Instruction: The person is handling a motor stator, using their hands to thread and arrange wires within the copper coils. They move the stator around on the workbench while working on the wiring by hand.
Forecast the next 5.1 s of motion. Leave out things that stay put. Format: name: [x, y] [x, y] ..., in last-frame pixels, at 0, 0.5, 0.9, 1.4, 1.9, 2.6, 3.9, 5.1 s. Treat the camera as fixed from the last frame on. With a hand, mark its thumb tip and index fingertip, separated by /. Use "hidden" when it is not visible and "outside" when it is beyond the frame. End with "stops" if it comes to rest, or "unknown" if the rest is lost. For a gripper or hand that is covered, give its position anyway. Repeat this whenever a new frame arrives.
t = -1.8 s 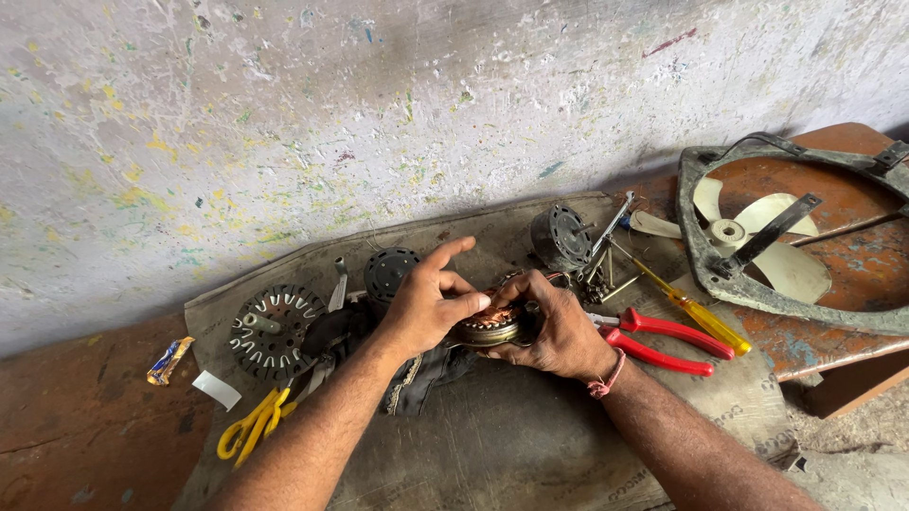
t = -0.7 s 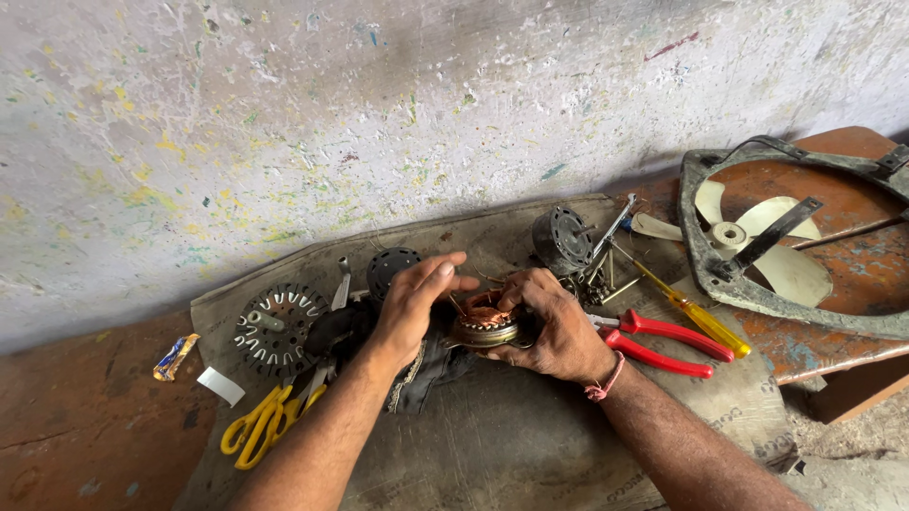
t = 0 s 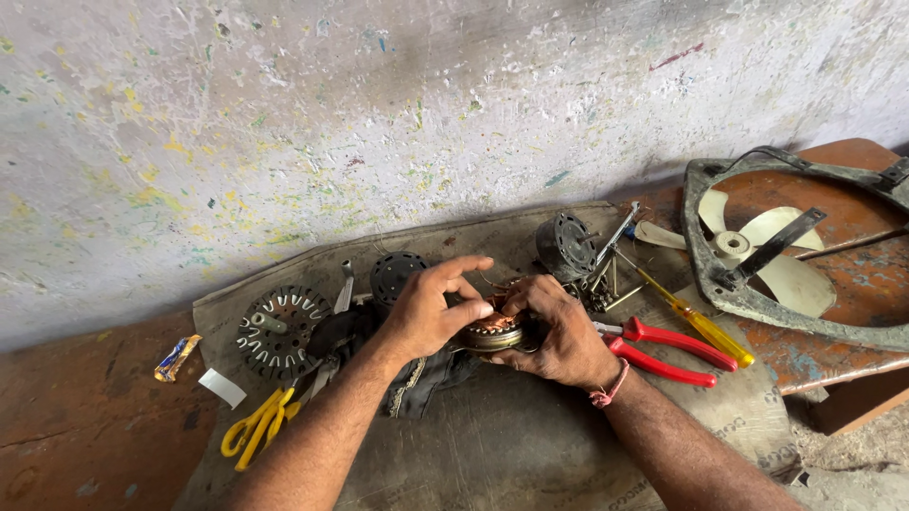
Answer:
left hand: [484, 310]/[486, 265] [465, 309]/[468, 299] [458, 320]/[452, 322] [472, 322]/[464, 313] [484, 319]/[482, 313] [493, 316]/[484, 314] [484, 310]/[490, 310] [472, 308]/[480, 294]

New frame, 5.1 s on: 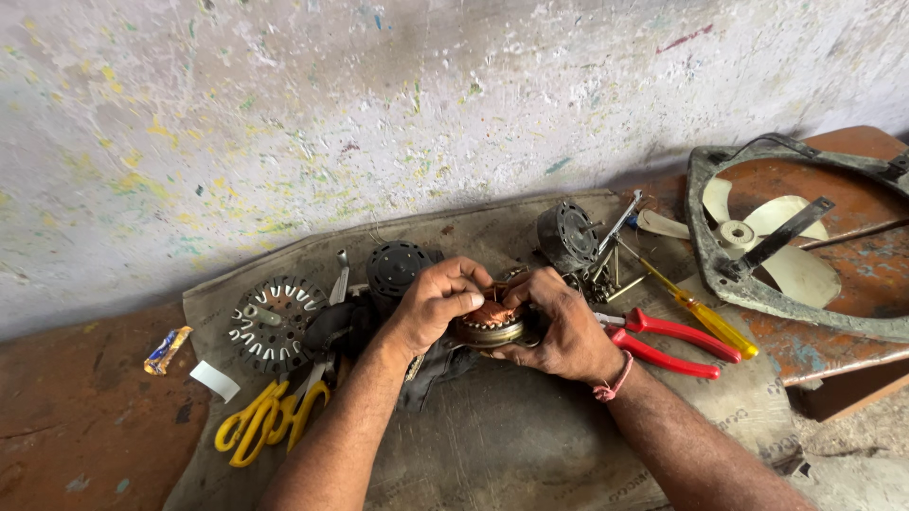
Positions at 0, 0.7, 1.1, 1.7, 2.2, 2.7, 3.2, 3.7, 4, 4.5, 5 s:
right hand: [500, 358]/[512, 305] [512, 345]/[505, 298] [503, 309]/[502, 294] [504, 310]/[498, 297] [509, 307]/[499, 301] [512, 312]/[504, 297] [504, 316]/[501, 298] [499, 306]/[506, 298] [511, 312]/[507, 293] [501, 305]/[501, 296] [497, 298]/[507, 292]

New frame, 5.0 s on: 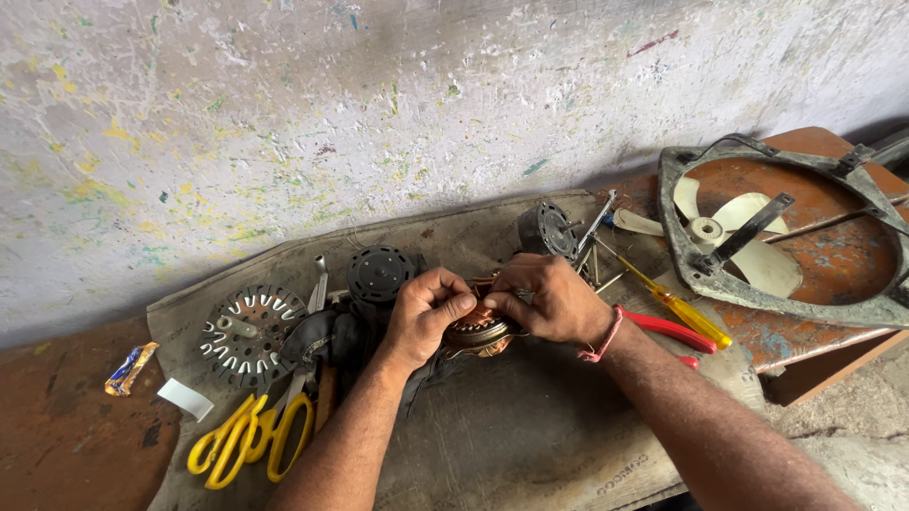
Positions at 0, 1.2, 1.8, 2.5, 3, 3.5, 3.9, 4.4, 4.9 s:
motor stator with copper coils: [479, 326] [504, 322] [502, 324] [500, 325] [500, 327] [497, 325] stops
left hand: [470, 297]/[466, 298] [506, 308]/[501, 268] [503, 322]/[504, 276] [484, 308]/[496, 279] [493, 317]/[495, 282] [488, 310]/[496, 279] [460, 318]/[463, 277] [469, 312]/[482, 276] [427, 294]/[436, 286]
right hand: [492, 303]/[500, 296] [522, 348]/[530, 323] stops

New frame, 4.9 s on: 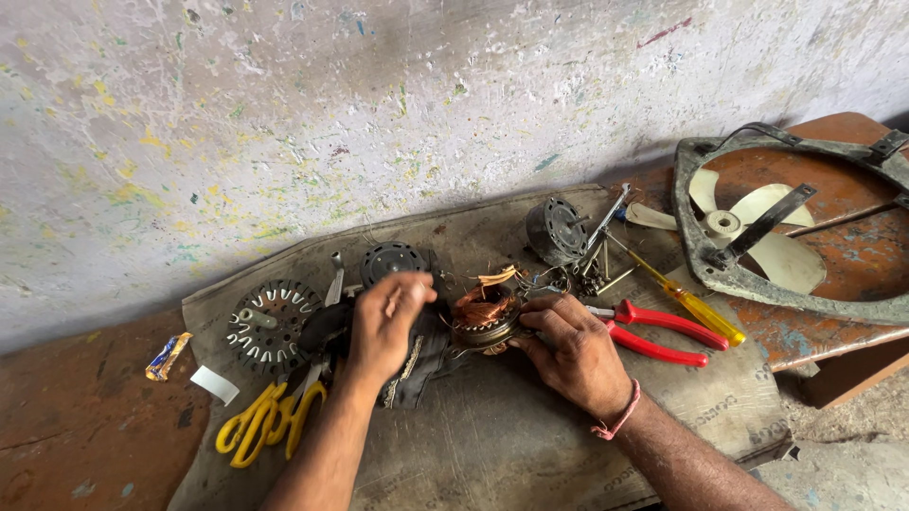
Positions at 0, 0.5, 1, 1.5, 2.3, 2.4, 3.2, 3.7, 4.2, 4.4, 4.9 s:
motor stator with copper coils: [484, 319] [485, 321] [486, 321] [486, 321] [494, 322] [494, 323] [492, 321] [493, 321] [497, 322] [494, 321] [472, 291]
left hand: [423, 288]/[434, 280] [449, 314]/[448, 315] [446, 302]/[440, 294] [452, 295]/[446, 282] [500, 303]/[504, 283] [500, 308]/[506, 282] [484, 308]/[485, 296] [480, 307]/[493, 299] [484, 308]/[493, 305] [481, 305]/[500, 299] [458, 279]/[424, 233]
right hand: [515, 343]/[523, 319] [516, 342]/[526, 319] [517, 342]/[525, 319] [515, 344]/[525, 319] [516, 343]/[526, 319] [516, 343]/[526, 319] [517, 344]/[527, 319] [516, 342]/[528, 317] [516, 342]/[526, 318] [516, 342]/[526, 317] [497, 294]/[503, 281]

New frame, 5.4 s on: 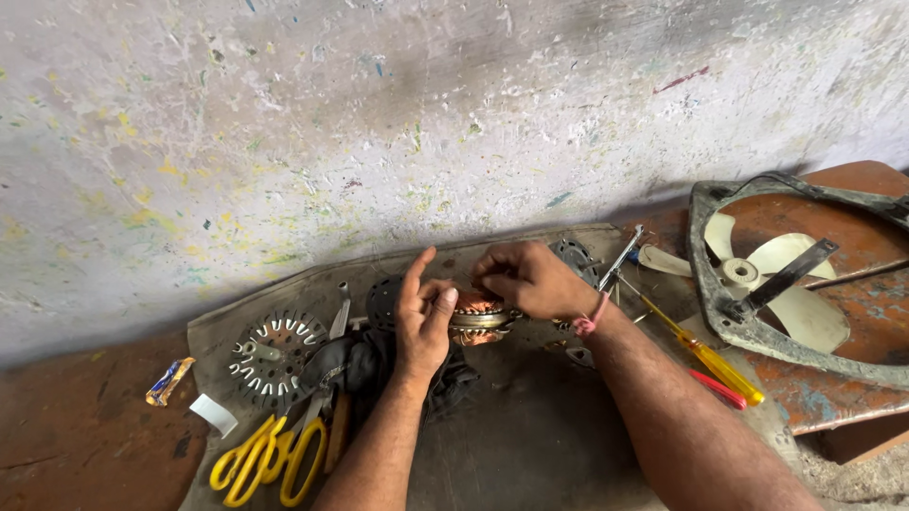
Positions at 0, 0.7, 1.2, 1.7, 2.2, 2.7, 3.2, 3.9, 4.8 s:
left hand: [453, 292]/[432, 253] [449, 285]/[447, 254] [442, 283]/[452, 273] stops
right hand: [491, 283]/[481, 279] [488, 300]/[486, 287] [487, 318]/[482, 299] [483, 319]/[488, 299] [483, 315]/[490, 308] [488, 322]/[500, 310] [492, 321]/[490, 304] [491, 302]/[493, 293] [486, 287]/[494, 274]

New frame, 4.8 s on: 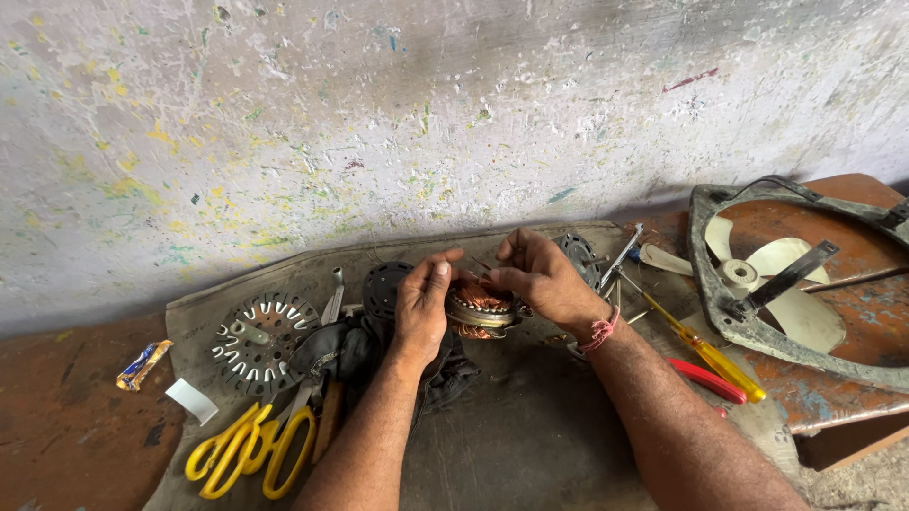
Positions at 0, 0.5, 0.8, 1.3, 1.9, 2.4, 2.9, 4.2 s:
right hand: [494, 275]/[502, 262] [501, 270]/[509, 256] [510, 265]/[514, 257] [493, 308]/[499, 290] [492, 293]/[504, 288] [494, 305]/[503, 293] [494, 303]/[503, 292] [498, 294]/[499, 279]

